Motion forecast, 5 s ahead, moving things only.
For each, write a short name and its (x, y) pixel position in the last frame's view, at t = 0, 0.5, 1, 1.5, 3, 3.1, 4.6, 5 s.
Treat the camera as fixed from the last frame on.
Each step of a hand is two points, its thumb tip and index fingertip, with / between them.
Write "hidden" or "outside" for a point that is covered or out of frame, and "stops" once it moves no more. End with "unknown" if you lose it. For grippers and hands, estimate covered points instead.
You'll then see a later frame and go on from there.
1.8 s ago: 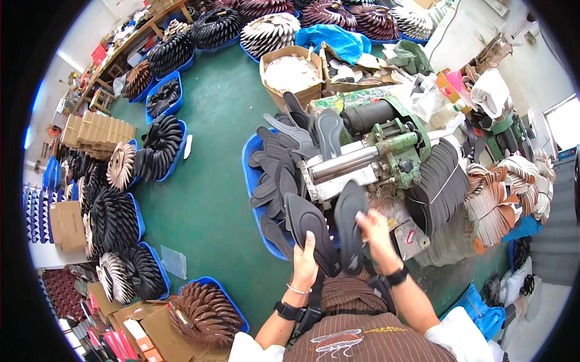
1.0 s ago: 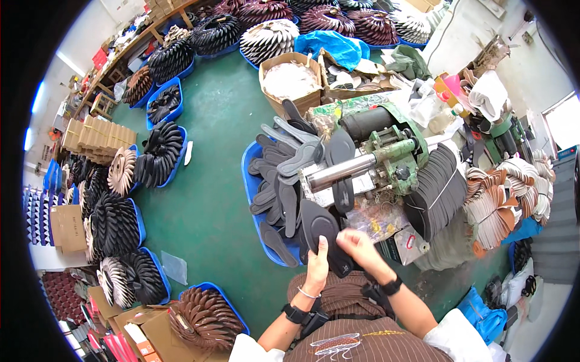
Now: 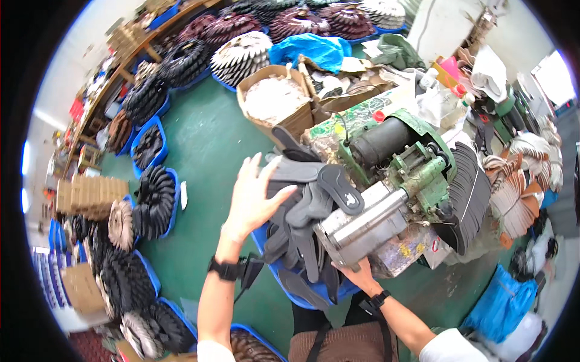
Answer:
blue plastic tub: (299, 246) (290, 230) (283, 228) (283, 219) (289, 220) (289, 220) (301, 230) (293, 234)
left hand: (290, 193)/(276, 160) (301, 203)/(294, 189) (297, 242)/(279, 220) (265, 191)/(266, 184) (278, 196)/(275, 178) (278, 196)/(274, 178) (251, 194)/(247, 187) (240, 198)/(236, 201)
right hand: (339, 265)/(348, 247) (350, 270)/(359, 262) (328, 271)/(335, 259) (321, 265)/(337, 247) (298, 270)/(311, 245) (299, 273)/(311, 251) (371, 294)/(370, 291) (363, 291)/(360, 286)

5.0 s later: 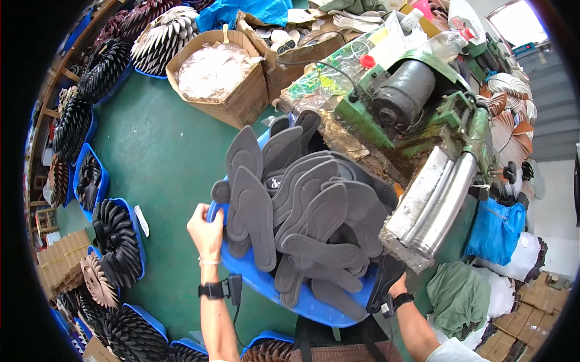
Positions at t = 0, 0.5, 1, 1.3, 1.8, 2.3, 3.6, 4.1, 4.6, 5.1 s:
blue plastic tub: (299, 228) (268, 264) (312, 338) (348, 343) (372, 306) (348, 308) hidden (321, 317) stops
left hand: (218, 209)/(213, 214) (190, 350)/(192, 359) outside (404, 357)/(406, 358) (419, 303)/(422, 301) (393, 313)/(392, 313) (461, 221)/(453, 214) (463, 130)/(457, 114) (462, 134)/(454, 121) (456, 136)/(449, 123)
right hand: (391, 261)/(385, 256) (385, 257)/(377, 254) (367, 267)/(363, 265) (353, 301)/(350, 298) (351, 295)/(348, 290) (330, 293)/(324, 290) (484, 143)/(483, 122) (459, 133)/(454, 90) (459, 134)/(457, 92) (462, 124)/(466, 89)

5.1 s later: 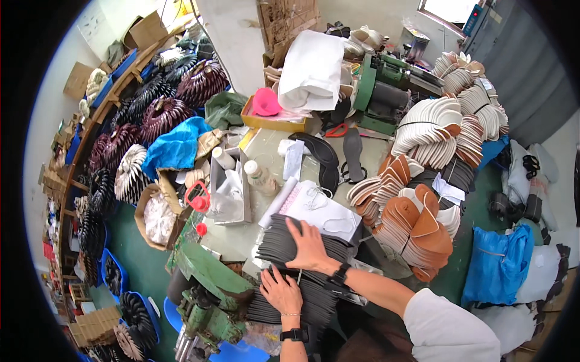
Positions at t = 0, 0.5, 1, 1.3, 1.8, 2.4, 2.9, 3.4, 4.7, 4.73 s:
thick stack of black insoles: (285, 308) (257, 299) (241, 325) outside outside outside outside outside outside outside
small bunch of black insoles: hidden hidden hidden hidden outside outside outside (220, 357) (216, 348) (214, 350)
left hand: (287, 276)/(275, 266) (299, 279)/(294, 265) outside/(239, 342) outside outside outside outside outside outside outside
right hand: (290, 263)/(292, 218) (288, 318)/(275, 275) (264, 360)/(284, 323) outside outside outside/(247, 361) outside/(235, 355) (219, 357)/(220, 353) (230, 360)/(224, 349) (227, 360)/(221, 349)

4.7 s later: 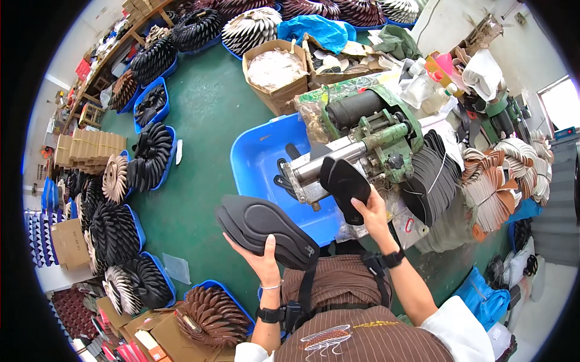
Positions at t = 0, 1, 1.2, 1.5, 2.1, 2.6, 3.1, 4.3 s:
thick stack of black insoles: (267, 232) (303, 230) (296, 229) (293, 228) (266, 238) (276, 246) (303, 234) (291, 234)
small bunch of black insoles: hidden hidden (322, 224) (327, 217) (354, 196) (344, 193) (319, 152) hidden
left hand: (271, 237)/(227, 233) (314, 243)/(264, 222) (312, 247)/(264, 219) (319, 241)/(275, 220) (256, 241)/(255, 228) (258, 247)/(274, 237) (299, 241)/(282, 221) (308, 248)/(289, 230)
right hand: (354, 205)/(357, 190) (318, 248)/(326, 224) (329, 240)/(335, 223) (337, 231)/(342, 215) (363, 210)/(370, 197) (353, 207)/(356, 195) (315, 238)/(323, 213) (356, 229)/(357, 213)

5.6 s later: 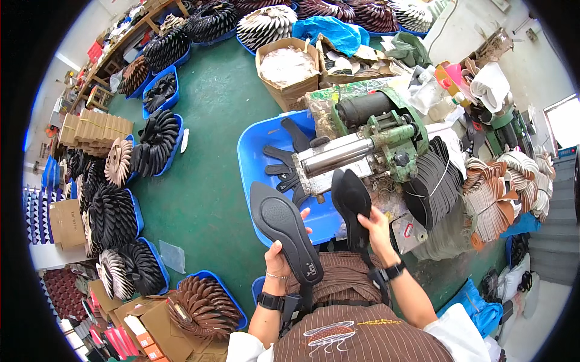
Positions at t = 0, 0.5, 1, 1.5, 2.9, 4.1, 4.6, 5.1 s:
thick stack of black insoles: (285, 231) (298, 230) (287, 220) (296, 225) (305, 224) (313, 220) (348, 209) (347, 202)
small bunch of black insoles: (352, 206) (344, 182) hidden hidden hidden hidden hidden hidden
small bunch of black insoles: hidden hidden (333, 209) (351, 212) hidden hidden hidden hidden
left hand: (280, 241)/(299, 216) (306, 245)/(305, 224) (318, 232)/(302, 214) (305, 238)/(301, 216) (312, 231)/(315, 217) (304, 220)/(313, 209) (304, 216)/(308, 204) (111, 330)/outside
right hand: (357, 215)/(357, 203) (346, 196)/(338, 198) (342, 225)/(348, 200) (356, 212)/(355, 204) (356, 190)/(354, 191) (329, 217)/(332, 207) (354, 219)/(358, 211) (352, 202)/(355, 192)

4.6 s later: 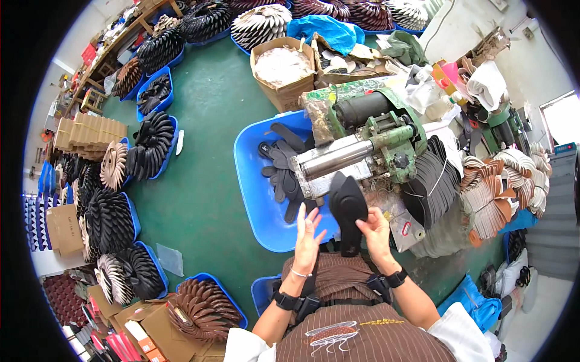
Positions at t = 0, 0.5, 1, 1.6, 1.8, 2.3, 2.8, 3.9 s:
thick stack of black insoles: hidden hidden (423, 192) (413, 189) (411, 188) (429, 169) (446, 165) (272, 230)
left hand: (304, 219)/(307, 206) outside outside (411, 178)/(384, 182) (401, 190)/(389, 190) (409, 187)/(382, 186) (471, 214)/(430, 179) (270, 237)/(242, 224)
right hand: (354, 221)/(358, 212) (352, 203)/(354, 193) (430, 197)/(444, 182) (418, 189)/(431, 155) (419, 187)/(432, 153) (446, 166)/(468, 148) (464, 200)/(486, 162) (368, 235)/(373, 215)

